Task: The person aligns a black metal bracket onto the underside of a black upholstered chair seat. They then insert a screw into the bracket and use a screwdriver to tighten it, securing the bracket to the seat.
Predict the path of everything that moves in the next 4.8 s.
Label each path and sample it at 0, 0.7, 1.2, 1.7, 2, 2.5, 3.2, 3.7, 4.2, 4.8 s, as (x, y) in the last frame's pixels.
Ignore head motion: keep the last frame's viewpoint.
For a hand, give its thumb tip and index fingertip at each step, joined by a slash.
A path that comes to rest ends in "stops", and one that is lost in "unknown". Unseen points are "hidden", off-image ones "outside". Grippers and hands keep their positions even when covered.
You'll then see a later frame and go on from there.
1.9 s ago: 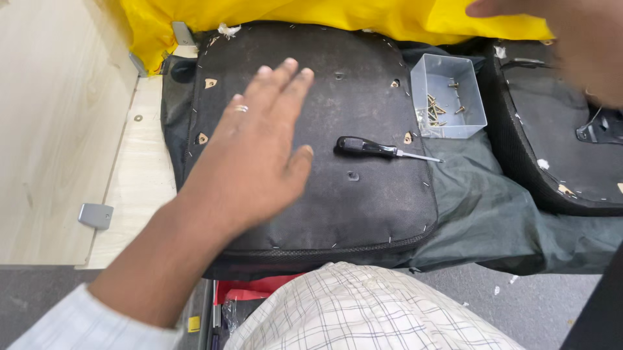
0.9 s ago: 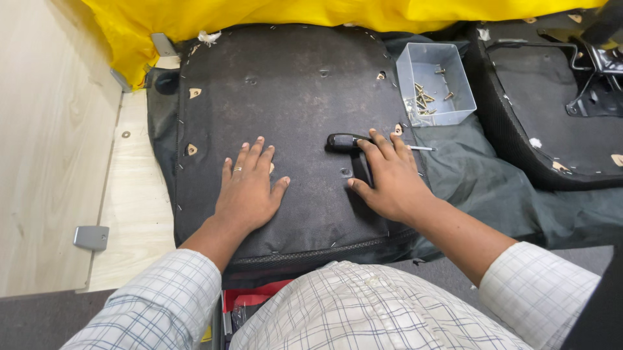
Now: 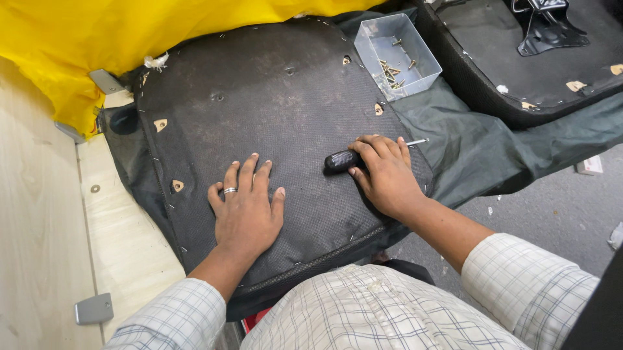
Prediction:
black-handled screwdriver: (366, 156) (404, 184) (388, 179) (408, 131) (411, 114) (413, 130) (397, 126) (376, 151) (358, 174) (361, 185)
black metal bracket with cylinder and lever: (545, 10) (545, 10) (545, 10) (545, 10) (545, 10) (545, 10) (545, 10) (545, 10) (290, 144) (301, 162)
left hand: (280, 196)/(263, 166) (293, 179)/(271, 153) (306, 193)/(289, 164) (296, 177)/(291, 159) (294, 160)/(289, 142) (296, 139)/(288, 119) (306, 143)/(298, 121) (306, 108)/(280, 82) (294, 84)/(283, 95) (316, 99)/(302, 121)
right hand: (351, 174)/(352, 148) (363, 194)/(360, 169) (364, 191)/(367, 170) (377, 157)/(373, 135) (383, 131)/(399, 122) (369, 123)/(383, 118) (355, 121)/(374, 100) (345, 146)/(335, 122) (319, 182)/(326, 161) (327, 187)/(334, 183)

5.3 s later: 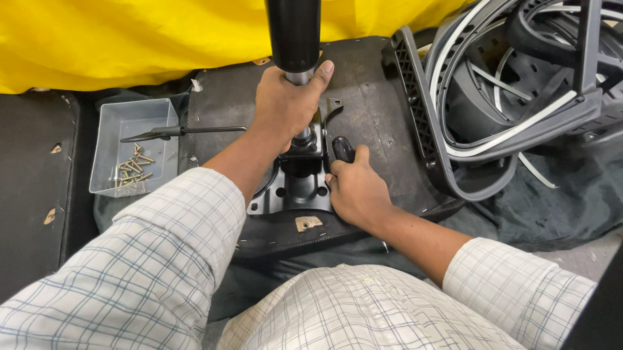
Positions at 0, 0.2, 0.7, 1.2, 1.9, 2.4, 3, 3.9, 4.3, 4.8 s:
black-handled screwdriver: (357, 183) (356, 180) (358, 166) (349, 172) (344, 166) (339, 153) (333, 155) (366, 107) (363, 110) (370, 101)
black metal bracket with cylinder and lever: (302, 146) (298, 150) (281, 139) (276, 157) (274, 165) (268, 156) (261, 148) (266, 76) (266, 78) (272, 73)
left hand: (332, 65)/(323, 64) (319, 59)/(309, 84) (309, 21)/(295, 59) (309, 32)/(290, 70) (302, 52)/(280, 83) (289, 43)/(268, 74) (292, 58)/(273, 84) (241, 119)/(226, 80) (244, 130)/(219, 92) (245, 121)/(236, 104)
right hand: (329, 177)/(335, 177) (331, 175)/(336, 176) (328, 162)/(336, 167) (320, 172)/(327, 175) (319, 175)/(329, 178) (309, 163)/(319, 165) (310, 172)/(309, 155) (333, 121)/(328, 90) (324, 132)/(320, 87) (329, 123)/(334, 86)

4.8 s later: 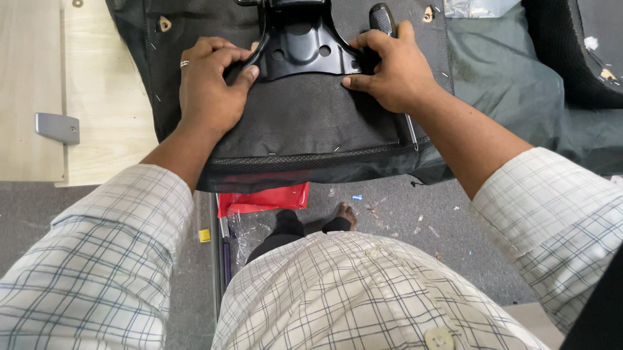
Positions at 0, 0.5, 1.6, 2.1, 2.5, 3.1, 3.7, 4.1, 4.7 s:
left hand: (256, 80)/(247, 60) (257, 87)/(248, 56) (247, 65)/(249, 57) (247, 65)/(248, 59) (248, 65)/(250, 59) (247, 66)/(248, 57) (242, 62)/(243, 56) (245, 71)/(243, 59) (245, 79)/(240, 62)
right hand: (347, 87)/(355, 45) (356, 82)/(355, 48) (358, 75)/(357, 46) stops

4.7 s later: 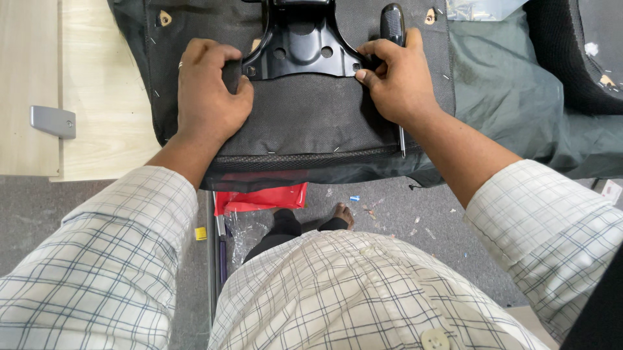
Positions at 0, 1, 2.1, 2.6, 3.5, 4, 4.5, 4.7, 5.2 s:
left hand: (243, 79)/(238, 63) (253, 82)/(246, 62) (253, 81)/(245, 60) (253, 78)/(250, 53) (253, 84)/(248, 57) (255, 81)/(248, 54) (254, 81)/(247, 57) (254, 80)/(247, 56) (253, 81)/(250, 77)

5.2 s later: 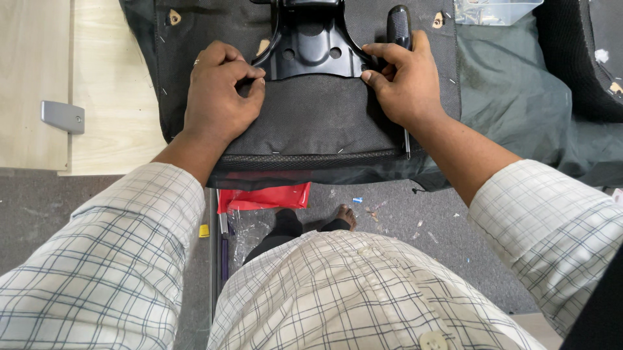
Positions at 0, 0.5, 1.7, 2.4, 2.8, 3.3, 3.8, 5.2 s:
left hand: (261, 83)/(258, 78) (261, 79)/(256, 77) (260, 83)/(255, 62) (264, 79)/(259, 58) (262, 82)/(257, 57) (261, 82)/(257, 58) (259, 82)/(253, 58) (259, 81)/(252, 54)

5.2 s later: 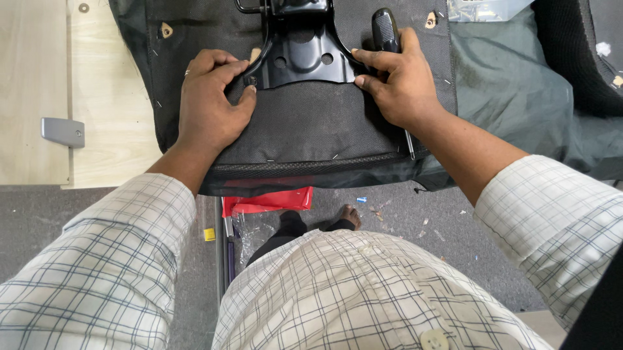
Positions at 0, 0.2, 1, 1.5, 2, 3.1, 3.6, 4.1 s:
black-handled screwdriver: (394, 72) (393, 72) (393, 73) (393, 71) (391, 72) (367, 92) (359, 90) (361, 102)
black metal bracket with cylinder and lever: (300, 14) (299, 14) (296, 22) (295, 21) (298, 22) (249, 32) stops
left hand: (253, 91)/(245, 65) (252, 90)/(245, 66) (249, 92)/(244, 68) (250, 92)/(245, 68) (249, 93)/(243, 70) (328, 102)/(336, 83) (377, 66)/(369, 72) (381, 74)/(367, 76)
right hand: (356, 83)/(356, 53) (355, 81)/(354, 51) (353, 85)/(353, 56) (354, 87)/(353, 55) (352, 86)/(349, 55) (364, 94)/(373, 60) (383, 73)/(378, 56) (426, 35)/(415, 31)

